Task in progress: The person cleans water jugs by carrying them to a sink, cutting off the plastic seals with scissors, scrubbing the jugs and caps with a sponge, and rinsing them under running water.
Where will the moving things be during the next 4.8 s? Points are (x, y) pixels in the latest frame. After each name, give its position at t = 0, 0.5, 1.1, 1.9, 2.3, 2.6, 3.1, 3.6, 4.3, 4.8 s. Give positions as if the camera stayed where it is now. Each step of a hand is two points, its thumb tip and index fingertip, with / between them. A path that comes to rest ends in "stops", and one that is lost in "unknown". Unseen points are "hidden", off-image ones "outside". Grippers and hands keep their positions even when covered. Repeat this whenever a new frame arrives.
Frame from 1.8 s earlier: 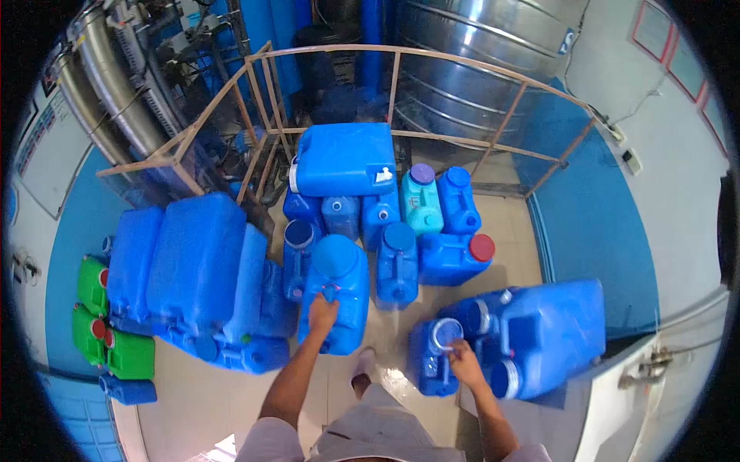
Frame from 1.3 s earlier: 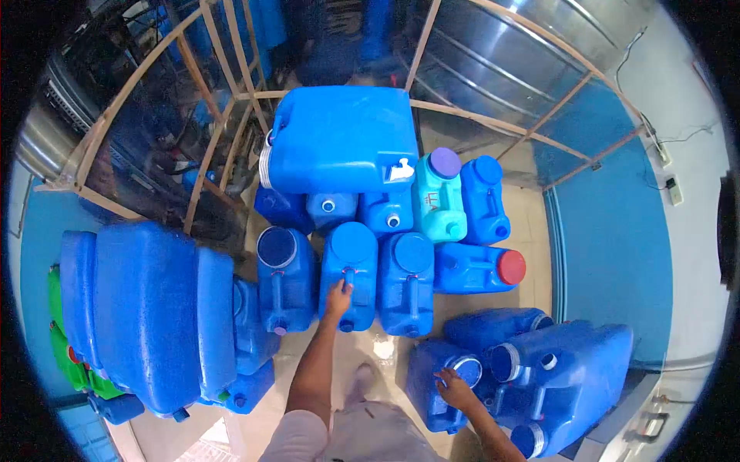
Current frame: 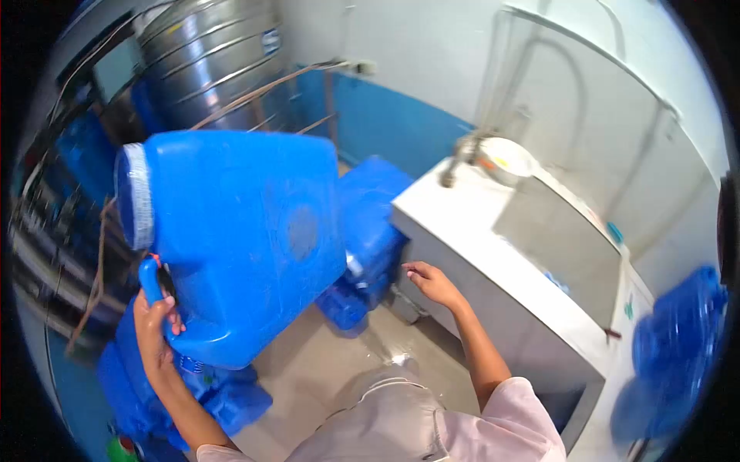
blue wide-mouth jug with pink tie on handle: (243, 240) (602, 220) (602, 279) (595, 278) (595, 278) (597, 278) (597, 278) (604, 274) (598, 264) (598, 264)
large round dark blue lid: (133, 196) (630, 217) (625, 295) (619, 299) stops
small purple cap: hidden hidden (595, 253) hidden hidden hidden hidden (604, 217) (578, 206) (569, 200)
scissors with teal handles: hidden (645, 299) (639, 295) (617, 243) (618, 244) (617, 245) (619, 245) (615, 244) (600, 226) (587, 216)
white printed plastic seal strip: (141, 196) (617, 243) (618, 286) (614, 289) stops
left hand: (167, 295)/(162, 294) (604, 220)/(605, 204) (613, 282)/(613, 270) (590, 263)/(584, 252) (588, 263)/(581, 251) (588, 264)/(577, 256) (583, 256)/(585, 252) (602, 213)/(595, 221) (576, 202)/(573, 212) (565, 198)/(565, 206)
right hand: (409, 274)/(405, 266) (632, 304)/(631, 303) (635, 302)/(636, 308) (609, 255)/(612, 256) (609, 256)/(611, 256) (609, 256)/(612, 256) (609, 256)/(613, 256) (605, 250)/(603, 253) (587, 239)/(586, 251) (575, 224)/(580, 222)

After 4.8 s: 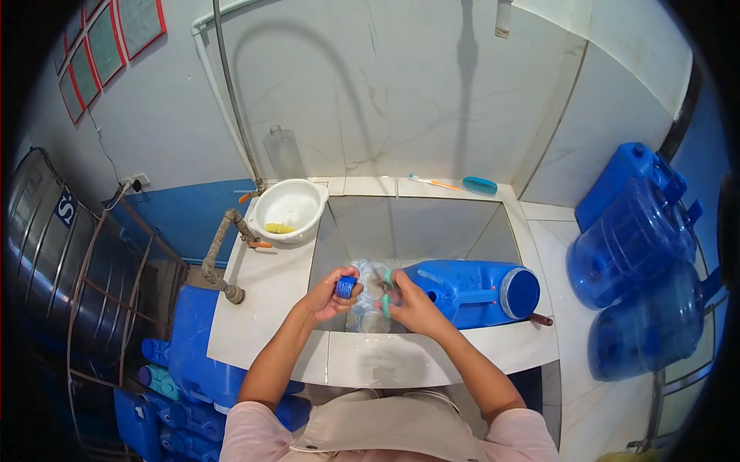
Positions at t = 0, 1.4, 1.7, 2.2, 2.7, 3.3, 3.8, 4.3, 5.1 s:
blue wide-mouth jug with pink tie on handle: (460, 295) (460, 295) (438, 293) (391, 296) (392, 294) (408, 298) stops
large round dark blue lid: (520, 293) (520, 293) (482, 296) (409, 296) (401, 299) (373, 264) (394, 264) (399, 281) (408, 279)
small purple cap: (346, 288) (284, 287) (298, 285) stops
scissors with teal handles: (385, 296) (543, 251) (523, 264) (436, 213) (471, 271) (408, 289) (422, 284) (422, 255) (423, 243)
white printed plastic seal strip: (504, 293) (504, 293) (458, 292) (407, 324) (422, 295) (365, 244) (386, 243) (399, 253) (402, 249)
left hand: (350, 269)/(356, 278) (282, 296)/(279, 280) (383, 280)/(379, 262) (409, 327)/(387, 299) (404, 289)/(387, 272) (375, 260)/(369, 250) (394, 258)/(392, 243) (415, 269)/(415, 251) (428, 262)/(426, 250)
right hand: (382, 301)/(389, 289) (534, 253)/(533, 260) (513, 268)/(509, 270) (424, 223)/(421, 221) (458, 276)/(455, 274) (407, 300)/(410, 313) (429, 281)/(420, 308) (434, 255)/(440, 238) (438, 248)/(437, 234)

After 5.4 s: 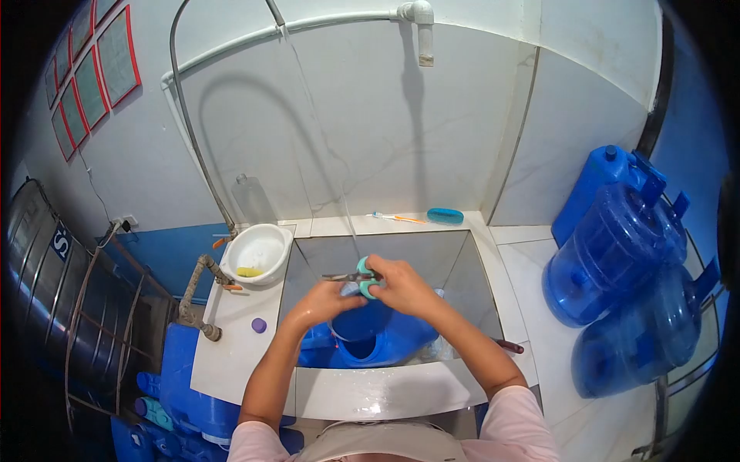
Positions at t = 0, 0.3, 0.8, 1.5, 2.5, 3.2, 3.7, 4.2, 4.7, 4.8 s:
large round dark blue lid: (360, 314) (352, 313) (350, 299) (347, 271) (345, 280) (342, 282) (342, 298) (339, 299) (345, 275) (343, 269)
scissors with teal handles: (356, 277) (349, 289) (358, 267) (399, 242) (373, 313) (359, 316) (351, 288) (346, 286) (428, 236) (424, 241)
white printed plastic seal strip: (350, 289) (343, 286) (349, 278) (325, 254) (345, 276) (342, 277) (339, 296) (337, 296) (393, 267) (390, 269)
left hand: (364, 303)/(361, 287) (358, 300)/(356, 291) (355, 295)/(351, 284) (335, 271)/(331, 262) (343, 290)/(341, 290) (340, 291)/(335, 288) (346, 300)/(343, 298) (347, 306)/(341, 294) (326, 289)/(323, 278) (324, 282)/(323, 269)
right hand: (371, 287)/(370, 273) (368, 292)/(362, 278) (370, 271)/(367, 261) (396, 255)/(402, 257) (380, 311)/(374, 339) (351, 322)/(359, 341) (360, 296)/(365, 278) (362, 291)/(359, 279) (426, 246)/(434, 244) (423, 252)/(432, 249)

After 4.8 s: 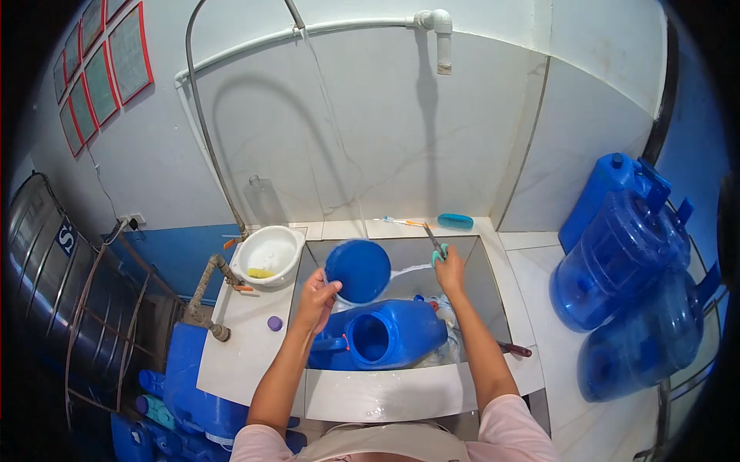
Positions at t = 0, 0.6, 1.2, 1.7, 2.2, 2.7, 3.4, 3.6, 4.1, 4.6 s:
large round dark blue lid: (357, 271) (287, 254) (343, 267) (314, 271) (314, 267) (345, 265) (375, 278) (376, 275) (346, 280) (309, 306)
scissors with teal handles: (436, 245) (487, 257) (390, 305) (352, 325) (354, 321) (377, 311) (440, 273) (440, 276) (514, 257) (514, 269)
white printed plastic seal strip: (402, 273) (408, 298) hidden hidden hidden hidden hidden hidden hidden hidden
left hand: (340, 284)/(339, 271) (273, 265)/(272, 257) (330, 277)/(333, 262) (307, 300)/(314, 271) (310, 301)/(319, 274) (335, 298)/(350, 278) (348, 246)/(368, 248) (356, 244)/(372, 246) (323, 260)/(338, 258) (282, 295)/(297, 288)
right hand: (435, 256)/(444, 253) (487, 266)/(493, 264) (390, 310)/(388, 297) (363, 335)/(356, 329) (369, 322)/(357, 325) (388, 319)/(375, 317) (446, 276)/(438, 271) (448, 280)/(441, 275) (511, 264)/(519, 261) (285, 263)/(289, 260)

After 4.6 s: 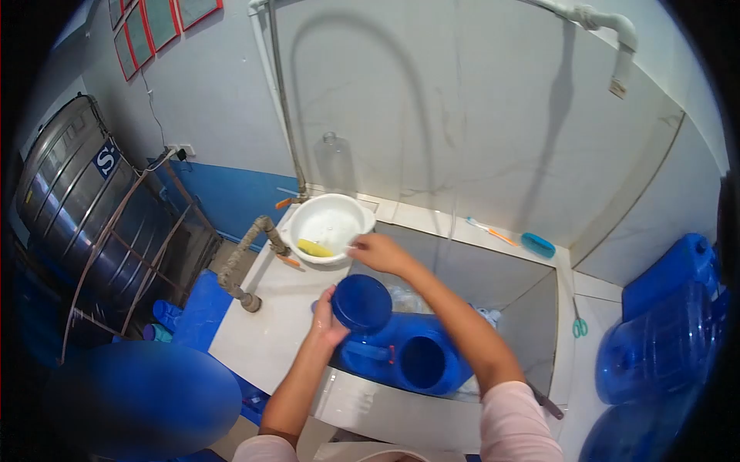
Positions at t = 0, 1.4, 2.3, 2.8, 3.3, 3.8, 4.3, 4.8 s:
blue wide-mouth jug with pink tie on handle: (405, 353) (405, 353) (410, 349) (437, 308) (417, 311) (407, 322) (404, 323) (432, 327)
large round dark blue lid: (362, 304) (397, 300) (310, 307) stops
yellow sponge: (314, 248) (371, 265) (407, 337) (462, 272) (425, 309) (430, 346) (440, 339) (489, 286)
left hand: (335, 286)/(354, 283) (356, 276)/(380, 275) (380, 358)/(380, 337) (431, 289)/(415, 291) (391, 288)/(381, 304) (371, 296)/(365, 314) (371, 297)/(366, 311) (446, 321)/(428, 315)
right hand: (349, 253)/(354, 248) (369, 274)/(382, 259) (414, 340)/(405, 332) (461, 282)/(469, 270) (429, 320)/(432, 306) (429, 349)/(430, 340) (428, 347)/(442, 333) (495, 286)/(484, 285)

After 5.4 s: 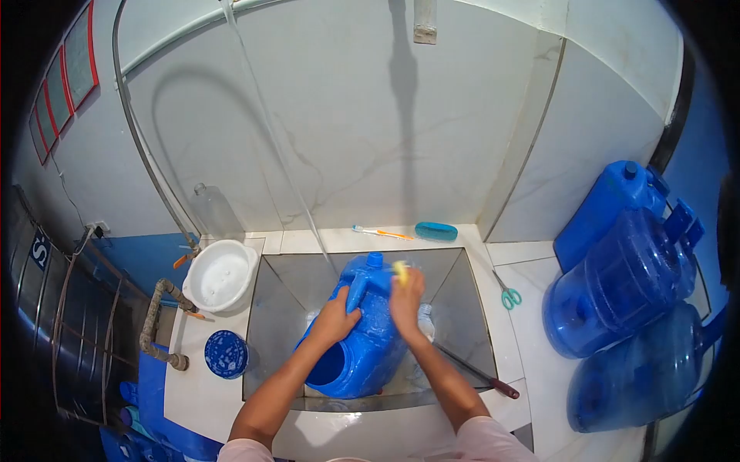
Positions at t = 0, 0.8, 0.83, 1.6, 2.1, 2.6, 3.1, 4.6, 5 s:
blue wide-mouth jug with pink tie on handle: (356, 327) (339, 337) (337, 337) (328, 337) (338, 336) (335, 328) (335, 330) (346, 427) (355, 401)
yellow sponge: (401, 271) (351, 274) (357, 279) (387, 336) (360, 315) (371, 302) (356, 338) hidden hidden
left hand: (360, 312)/(350, 294) (321, 334)/(313, 316) (314, 331)/(306, 316) (282, 314)/(273, 308) (312, 307)/(305, 294) (322, 311)/(308, 312) (318, 317)/(309, 315) outside (350, 435)/(355, 427)
right hand: (395, 279)/(403, 269) (358, 278)/(349, 278) (365, 284)/(357, 284) (376, 336)/(382, 337) (365, 334)/(357, 302) (371, 312)/(374, 301) (365, 353)/(356, 343) (364, 389)/(358, 382) (421, 380)/(418, 374)

